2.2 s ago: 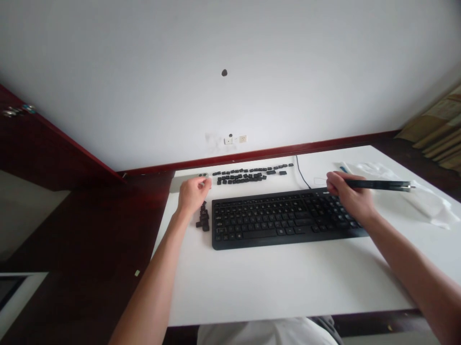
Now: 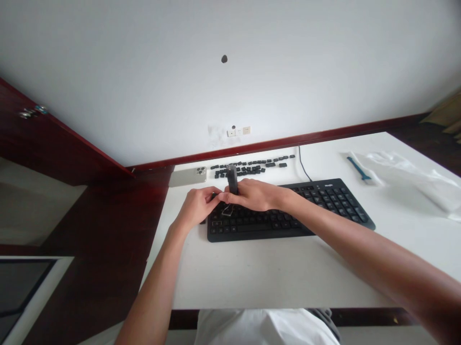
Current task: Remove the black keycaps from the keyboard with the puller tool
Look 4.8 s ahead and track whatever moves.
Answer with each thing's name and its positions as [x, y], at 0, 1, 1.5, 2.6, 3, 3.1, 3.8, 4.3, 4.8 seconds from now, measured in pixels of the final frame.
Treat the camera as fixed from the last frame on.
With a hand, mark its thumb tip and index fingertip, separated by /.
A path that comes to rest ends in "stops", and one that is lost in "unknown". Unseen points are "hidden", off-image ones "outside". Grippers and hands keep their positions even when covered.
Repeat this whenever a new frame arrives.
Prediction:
black keycap puller tool: [233, 185] [263, 160] [259, 164] [246, 174] [245, 177] [245, 180] [238, 192] stops
left hand: [222, 195]/[222, 198] [224, 179]/[219, 177] [224, 178]/[215, 178] [230, 194]/[227, 202] [217, 191]/[216, 195] [214, 193]/[213, 195] [215, 193]/[216, 196] stops
right hand: [223, 198]/[237, 205] [264, 166]/[266, 164] [256, 170]/[264, 167] [228, 187]/[235, 191] [229, 189]/[228, 191] [229, 192]/[226, 193] [227, 207]/[225, 209] [228, 209]/[224, 210] unknown

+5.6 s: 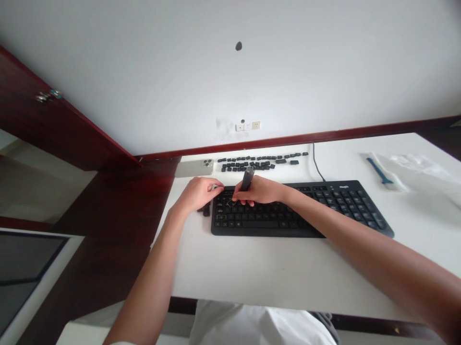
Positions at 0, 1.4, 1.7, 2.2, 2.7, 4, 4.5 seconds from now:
black keycap puller tool: [246, 182] [236, 195] [236, 204] [238, 238] [239, 237] [246, 243] [236, 286]
left hand: [223, 188]/[222, 191] [246, 225]/[228, 208] [245, 226]/[224, 207] [226, 222]/[228, 214] [219, 223]/[230, 207] [224, 209]/[225, 203] [226, 173]/[228, 173]
right hand: [235, 199]/[236, 204] [233, 202]/[239, 203] [236, 206]/[235, 208] [227, 224]/[225, 217] [226, 224]/[227, 219] [229, 221]/[236, 225] [217, 272]/[227, 267]

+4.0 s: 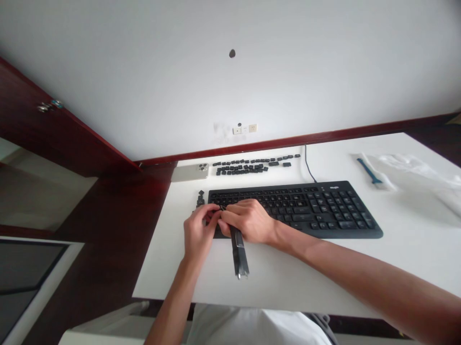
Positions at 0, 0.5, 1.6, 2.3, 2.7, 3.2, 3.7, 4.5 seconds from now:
black keycap puller tool: [237, 244] [228, 288] [233, 285] [233, 284] [233, 284] [236, 273] [245, 192] [241, 207]
left hand: [217, 212]/[218, 206] [219, 177]/[222, 176] [218, 180]/[221, 180] [222, 181]/[224, 178] [216, 180]/[219, 178] [212, 174]/[214, 173] [225, 216]/[224, 211] [241, 230]/[228, 212]
right hand: [220, 224]/[228, 227] [210, 274]/[220, 269] [211, 272]/[222, 268] [211, 272]/[222, 267] [212, 272]/[222, 267] [210, 255]/[212, 254] [230, 185]/[235, 191] [236, 202]/[237, 206]

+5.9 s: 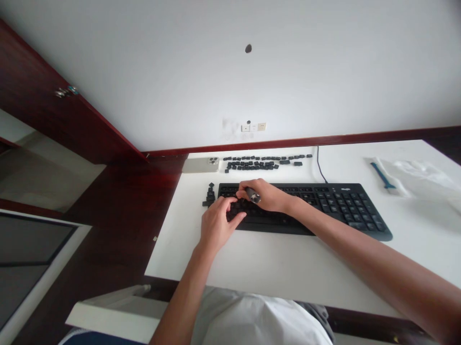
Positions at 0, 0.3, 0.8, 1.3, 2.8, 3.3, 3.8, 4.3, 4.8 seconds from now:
black keycap puller tool: [251, 195] [252, 197] [245, 209] [250, 208] [247, 239] stops
left hand: [241, 213]/[237, 203] [241, 213]/[236, 205] [238, 212]/[234, 206] [238, 212]/[235, 209] [234, 205]/[242, 203] [241, 202]/[243, 205] stops
right hand: [242, 194]/[246, 200] [242, 195]/[247, 201] [238, 199]/[242, 203] [241, 201]/[245, 203] [235, 221]/[241, 222] stops

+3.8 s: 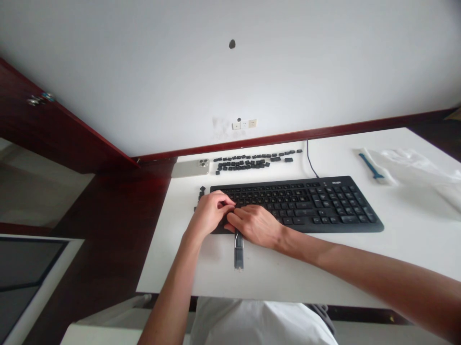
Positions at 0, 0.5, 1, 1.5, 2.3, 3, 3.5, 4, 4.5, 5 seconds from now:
black keycap puller tool: [238, 243] [237, 244] [239, 244] [238, 244] [239, 244] [240, 238] [243, 235] [242, 240] stops
small black keycap: hidden hidden hidden hidden hidden [236, 198] [228, 169] [230, 179] stops
left hand: [232, 206]/[235, 208] [232, 205]/[235, 208] [232, 206]/[235, 209] [231, 205]/[234, 209] [232, 205]/[235, 208] [234, 195]/[235, 196] [233, 168]/[231, 169] [232, 177]/[233, 180] [231, 175]/[236, 177] [227, 179]/[228, 179]
right hand: [227, 227]/[235, 224] [226, 226]/[235, 224] [226, 226]/[235, 224] [226, 226]/[235, 225] [227, 224]/[236, 226] [233, 217]/[236, 221] [235, 216]/[240, 221] [228, 224]/[237, 225] stops

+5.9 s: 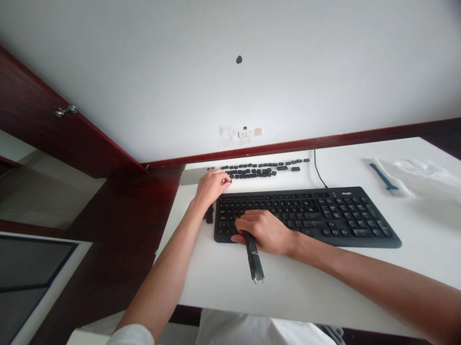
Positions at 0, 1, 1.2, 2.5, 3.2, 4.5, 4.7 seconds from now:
black keycap puller tool: [252, 251] [269, 197] [270, 195] [261, 214] [261, 233] [247, 257] [247, 258]
left hand: [230, 184]/[230, 184] [234, 204]/[233, 206] [239, 209]/[240, 212] [234, 221]/[243, 216] [230, 210]/[235, 211] [269, 231]/[279, 211] [269, 230]/[278, 212]
right hand: [234, 238]/[246, 237] [255, 193]/[255, 195] [251, 192]/[255, 197] [245, 205]/[256, 211] [243, 218]/[249, 220] [243, 229]/[235, 228] [244, 229]/[236, 228]

